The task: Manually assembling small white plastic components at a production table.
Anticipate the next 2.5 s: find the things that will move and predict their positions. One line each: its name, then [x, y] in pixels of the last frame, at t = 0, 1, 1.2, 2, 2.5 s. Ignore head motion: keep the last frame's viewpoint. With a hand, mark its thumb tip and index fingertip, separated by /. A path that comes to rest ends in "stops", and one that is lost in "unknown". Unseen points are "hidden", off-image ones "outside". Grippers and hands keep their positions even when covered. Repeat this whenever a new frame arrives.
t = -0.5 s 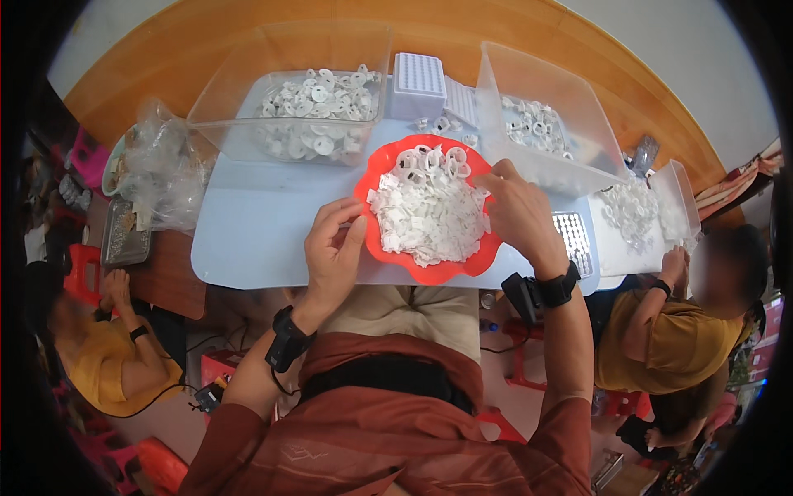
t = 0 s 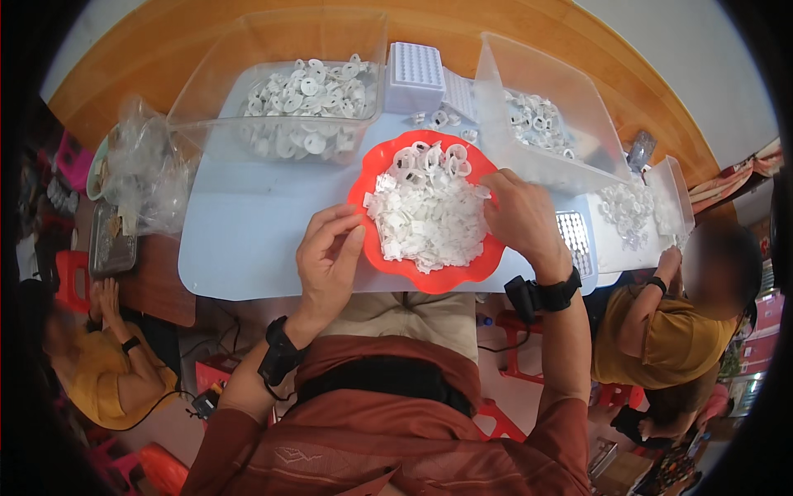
round white plastic component with dark slot: hidden [442, 254] [443, 258] [450, 270] [462, 281]
left hand: [360, 232]/[359, 216] [425, 267]/[427, 239] [429, 268]/[434, 245] [432, 273]/[443, 257] [446, 285]/[457, 266]
right hand: [497, 200]/[491, 187] [458, 262]/[454, 245] [457, 265]/[451, 251] [466, 273]/[462, 266] [489, 281]/[488, 273]

